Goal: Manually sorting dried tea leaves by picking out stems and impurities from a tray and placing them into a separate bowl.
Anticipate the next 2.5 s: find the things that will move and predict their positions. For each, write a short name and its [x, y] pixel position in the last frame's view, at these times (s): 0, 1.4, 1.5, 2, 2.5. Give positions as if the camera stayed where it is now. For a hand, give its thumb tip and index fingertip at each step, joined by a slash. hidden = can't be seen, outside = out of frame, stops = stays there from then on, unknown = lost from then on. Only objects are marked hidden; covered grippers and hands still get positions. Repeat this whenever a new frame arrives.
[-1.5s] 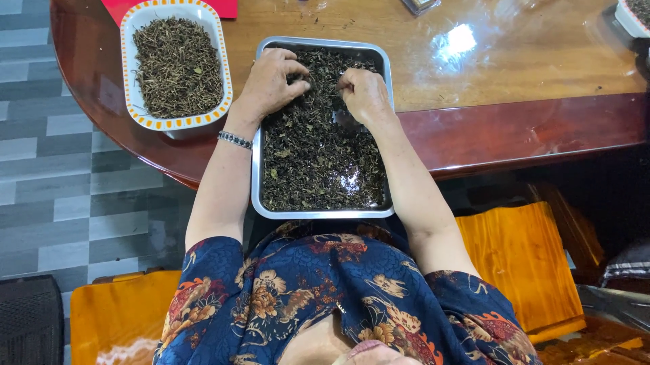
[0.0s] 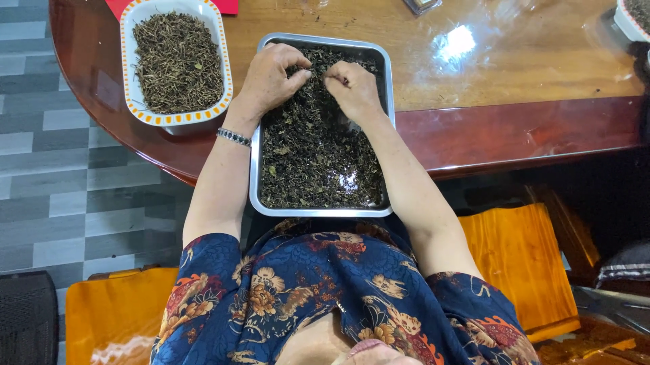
left hand: [311, 72]/[310, 69] [312, 74]/[307, 82] [313, 74]/[307, 81] [315, 74]/[312, 80] [328, 93]/[327, 84]
right hand: [326, 80]/[323, 81] [310, 120]/[313, 109] [313, 117]/[314, 116] [326, 88]/[332, 91] [326, 84]/[334, 93]

